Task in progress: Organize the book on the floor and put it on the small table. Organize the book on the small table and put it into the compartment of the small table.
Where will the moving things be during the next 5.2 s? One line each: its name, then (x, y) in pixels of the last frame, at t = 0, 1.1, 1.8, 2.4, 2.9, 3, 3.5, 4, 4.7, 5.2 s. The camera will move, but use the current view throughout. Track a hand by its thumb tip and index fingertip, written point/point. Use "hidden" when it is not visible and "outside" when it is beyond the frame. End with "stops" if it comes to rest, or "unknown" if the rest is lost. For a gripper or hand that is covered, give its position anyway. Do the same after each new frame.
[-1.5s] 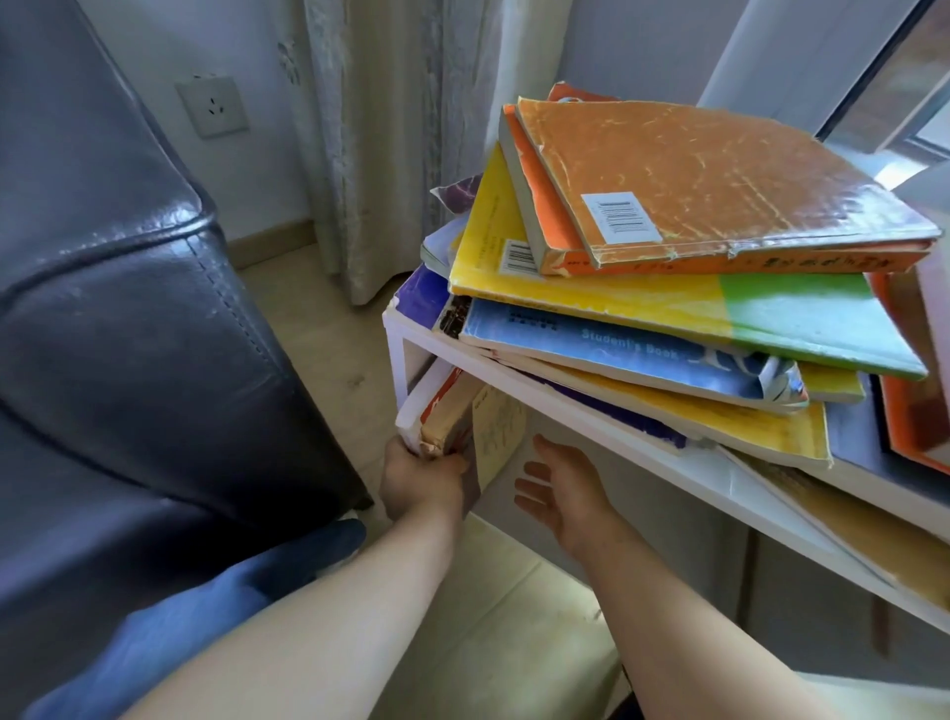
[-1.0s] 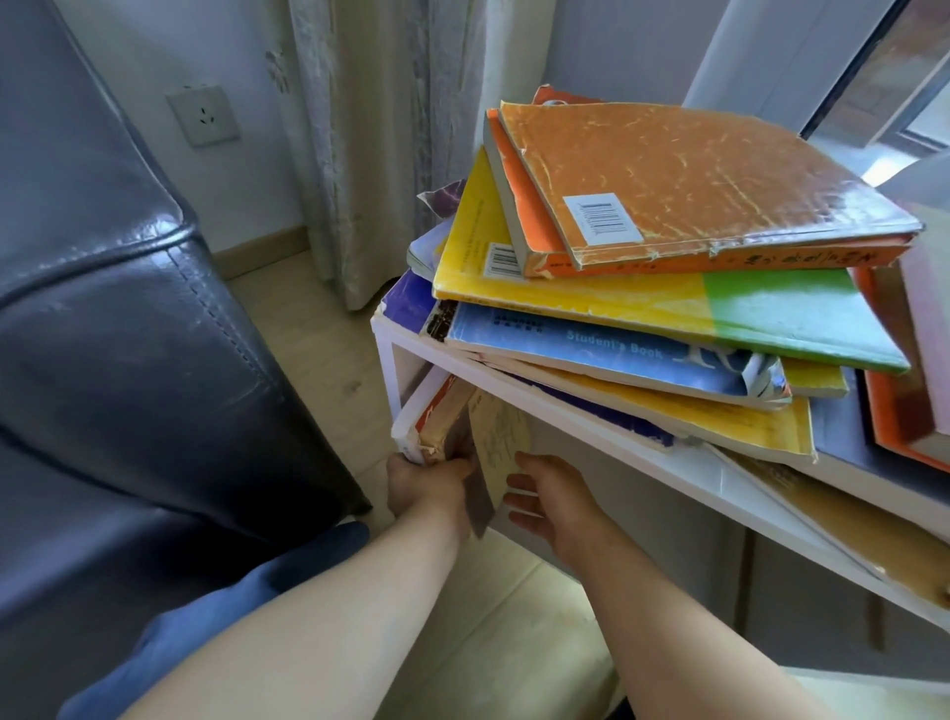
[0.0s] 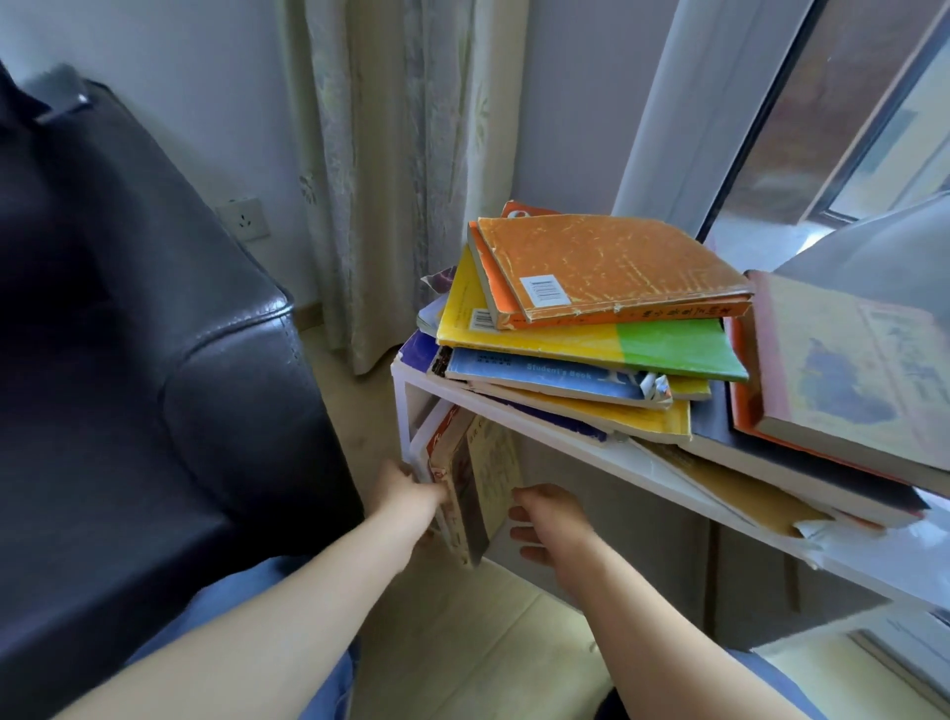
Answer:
bunch of tan and white books: (468, 478) (477, 439) stops
pair of orange books: (601, 267) (629, 249) (622, 247) (624, 238) (609, 174) (611, 117) (631, 134) (640, 168) (646, 216) (534, 487)
left hand: (444, 479)/(417, 466) (608, 314)/(605, 259) (601, 273)/(576, 260) (618, 269)/(650, 227) (586, 179)/(556, 171) (574, 123)/(548, 145) (570, 85)/(545, 40) (580, 102)/(563, 96) (591, 133)/(545, 109) (463, 459)/(467, 411)
right hand: (517, 489)/(511, 490) (658, 309)/(646, 313) (660, 317)/(650, 315) (657, 315)/(656, 317) (677, 262)/(678, 273) (679, 207)/(694, 234) (680, 141)/(723, 93) (691, 149)/(708, 131) (700, 242)/(745, 180) (579, 498)/(588, 468)

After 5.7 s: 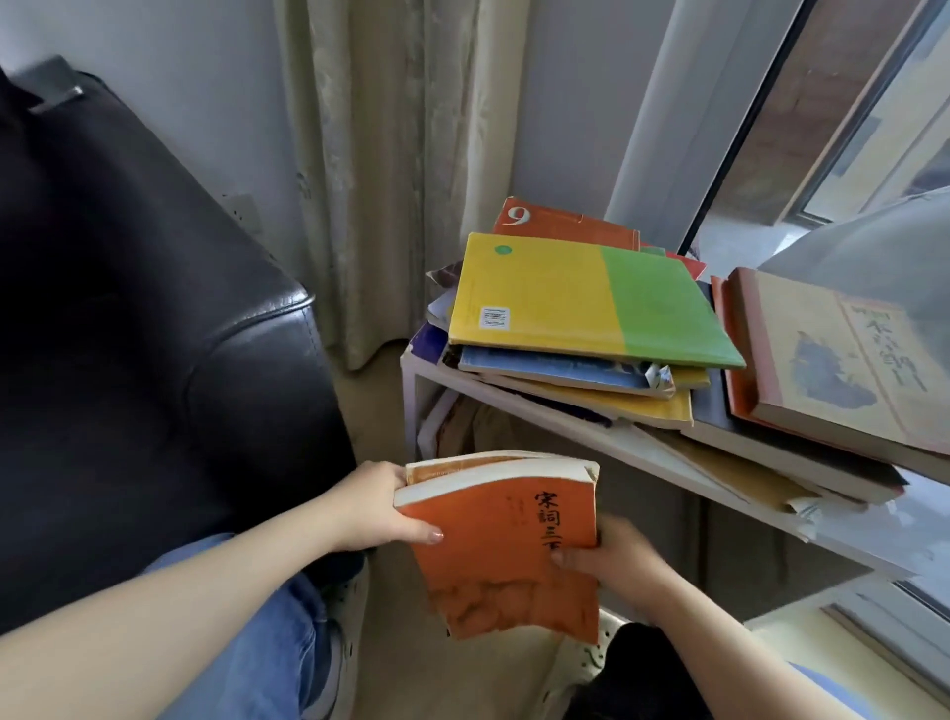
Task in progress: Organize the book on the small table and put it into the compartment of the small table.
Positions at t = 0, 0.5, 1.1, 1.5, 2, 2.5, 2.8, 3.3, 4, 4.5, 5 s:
pair of orange books: (508, 542) (513, 536) (543, 474) (521, 481) (524, 487) (599, 484) stops
green and yellow English textbook 7: (586, 301) (586, 301) (586, 301) (586, 301) (586, 301) (586, 301) (586, 301) (595, 290) (696, 77) (746, 304) (756, 323)
red and yellow English textbook 6: (564, 227) (564, 227) (564, 227) (564, 227) (564, 227) (564, 227) (564, 227) (564, 227) (564, 227) (544, 271) (539, 284)
left hand: (447, 541)/(446, 504) (484, 515)/(484, 513) (513, 456)/(507, 440) (497, 466)/(480, 479) (484, 499)/(488, 510) (484, 404)/(491, 412) (529, 316)/(535, 307) (545, 343)/(543, 307) (569, 40)/(580, 92) (616, 282)/(614, 284) (594, 302)/(594, 298)
right hand: (549, 556)/(545, 533) (556, 506)/(566, 502) (579, 503)/(575, 503) (575, 511)/(572, 514) (570, 509)/(567, 517) (548, 432)/(542, 434) (616, 335)/(601, 340) (592, 350)/(608, 299) (708, 189)/(774, 171) (782, 340)/(771, 339) (830, 365)/(819, 376)

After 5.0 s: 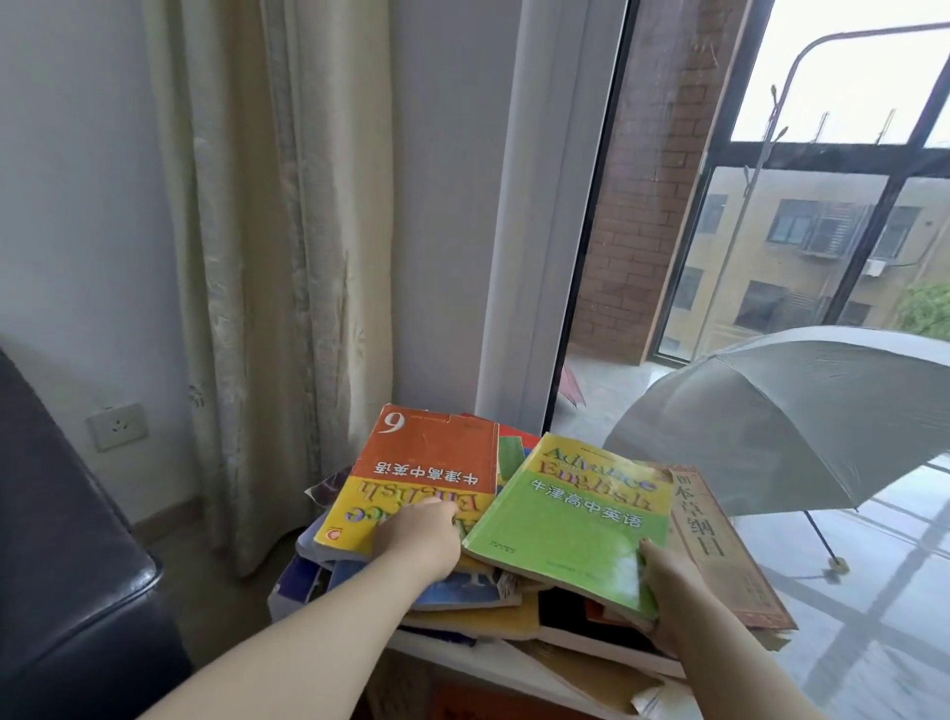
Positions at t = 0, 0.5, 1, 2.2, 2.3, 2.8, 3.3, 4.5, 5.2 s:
green and yellow English textbook 7: (579, 520) (582, 513) (580, 520) (588, 465) (588, 473) hidden hidden hidden hidden
red and yellow English textbook 6: (419, 478) (412, 478) (412, 464) (549, 523) (535, 516) (538, 576) (540, 572) (478, 448) outside
left hand: (450, 514)/(455, 502) (468, 544)/(448, 478) (423, 475)/(426, 491) (473, 510)/(445, 491) (462, 477)/(449, 450) (447, 511)/(452, 492) (473, 511)/(470, 523) (401, 451)/(398, 424) outside
right hand: (645, 547)/(635, 562) (641, 547)/(625, 561) (640, 554)/(624, 564) (605, 544)/(603, 536) (615, 537)/(603, 540) (625, 524)/(600, 559) (599, 561)/(583, 564) (518, 495)/(524, 462) outside

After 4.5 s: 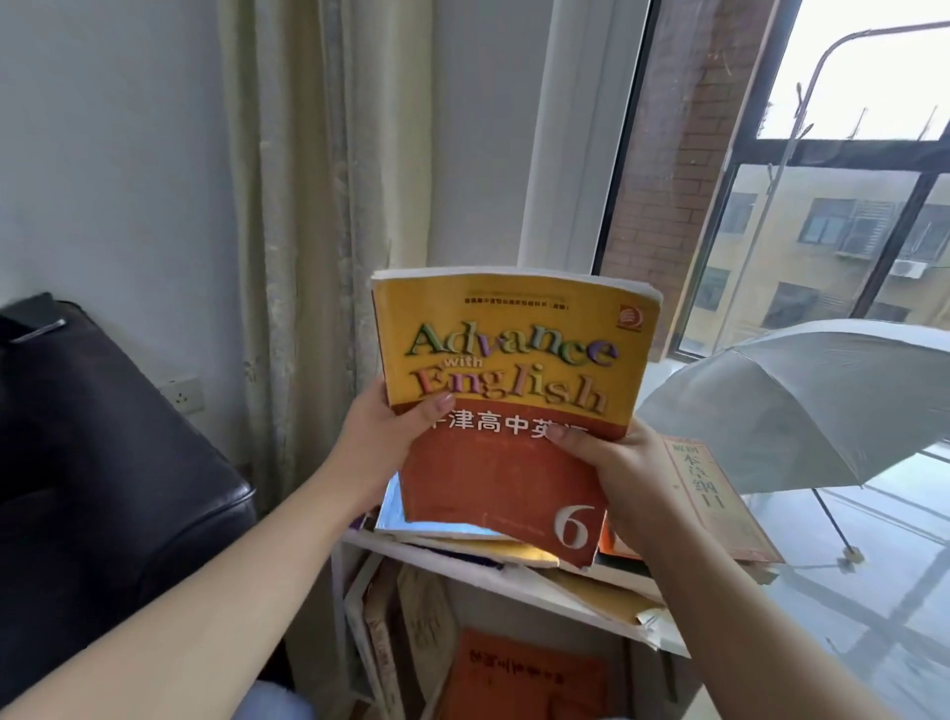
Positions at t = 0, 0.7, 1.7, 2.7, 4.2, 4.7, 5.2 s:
pair of orange books: (527, 680) (527, 680) (533, 717) (555, 662) (453, 637) (469, 636) (516, 653)
green and yellow English textbook 7: hidden hidden (370, 637) (408, 598) (395, 617) (404, 605) hidden
red and yellow English textbook 6: (508, 408) (462, 676) outside (453, 633) (409, 642) (416, 625) (420, 635)
left hand: (452, 392)/(449, 371) (398, 698)/(409, 650) (379, 675)/(369, 691) (446, 600)/(448, 603) (413, 689)/(421, 681) (407, 654)/(418, 658) (410, 549)/(421, 548)
right hand: (545, 430)/(549, 404) (498, 685)/(494, 671) outside/(478, 693) (537, 632)/(546, 628) (438, 671)/(439, 645) (427, 652)/(429, 647) (449, 565)/(440, 567)

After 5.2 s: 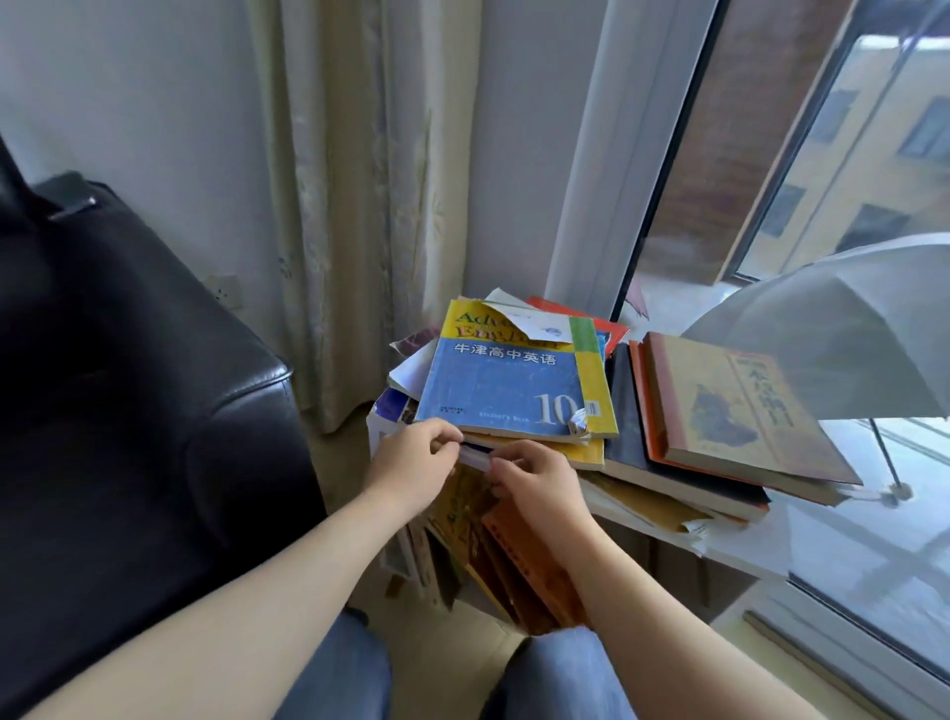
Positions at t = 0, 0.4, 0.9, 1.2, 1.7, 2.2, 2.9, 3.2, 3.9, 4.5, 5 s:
green and yellow English textbook 8: (592, 379) (592, 379) (592, 379) (592, 379) (592, 379) (594, 383) (582, 401) (584, 395) (626, 299) (464, 328) (467, 347)
blue and yellow English textbook 10: (505, 371) (505, 371) (503, 385) (501, 389) (511, 381) (514, 376) (502, 373) (505, 370) (492, 376) (483, 405) (483, 405)
left hand: (452, 435)/(463, 435) (473, 377)/(478, 376) (496, 345)/(487, 329) (507, 345)/(485, 329) (486, 350)/(493, 335) (554, 411)/(513, 357) (530, 401)/(522, 373) (549, 414)/(519, 376) (521, 422)/(506, 389) (461, 275)/(483, 281) (419, 289)/(426, 285)
right hand: (492, 452)/(482, 453) (543, 397)/(531, 386) (523, 353)/(511, 340) (511, 314)/(534, 301) (531, 346)/(563, 334) (606, 391)/(605, 375) (588, 411)/(588, 417) (584, 405)/(588, 414) (652, 267)/(661, 267) (493, 281)/(482, 291) (515, 365)/(510, 370)

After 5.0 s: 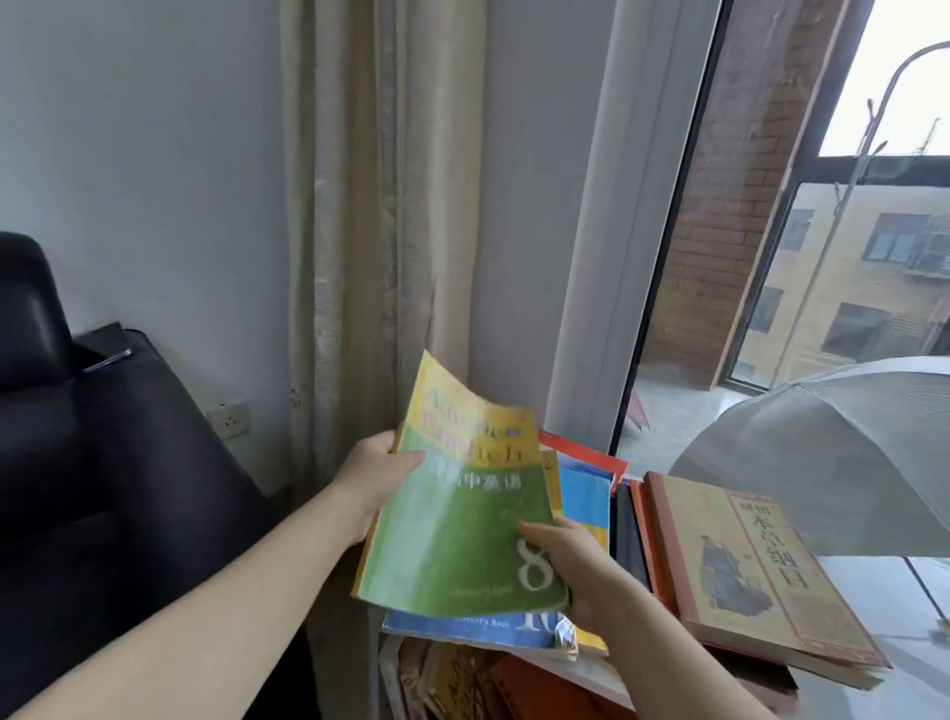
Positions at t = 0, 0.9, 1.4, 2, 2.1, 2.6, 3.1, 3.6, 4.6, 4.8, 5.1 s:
green and yellow English textbook 7: hidden hidden hidden hidden hidden hidden hidden hidden (439, 651) (464, 658) (501, 681)
red and yellow English textbook 6: (453, 683) (453, 683) (453, 683) (453, 683) (453, 683) (453, 683) (453, 683) (453, 683) (457, 648) (490, 678) (522, 692)
green and yellow English textbook 8: (468, 497) (490, 550) (510, 523) (528, 495) (527, 498) (492, 555) outside outside outside outside outside
blue and yellow English textbook 10: (482, 626) hidden hidden hidden hidden hidden hidden hidden hidden hidden outside
left hand: (422, 457)/(429, 452) (424, 548)/(415, 525) (453, 499)/(442, 492) (482, 438)/(471, 427) (482, 442)/(472, 430) (429, 508)/(426, 482) outside outside outside outside outside
right hand: (515, 530)/(510, 533) (548, 554)/(571, 562) (543, 543)/(546, 547) (561, 482)/(563, 460) (560, 485)/(561, 466) (535, 557)/(534, 524) outside outside outside/(466, 662) (484, 713)/(490, 709) outside

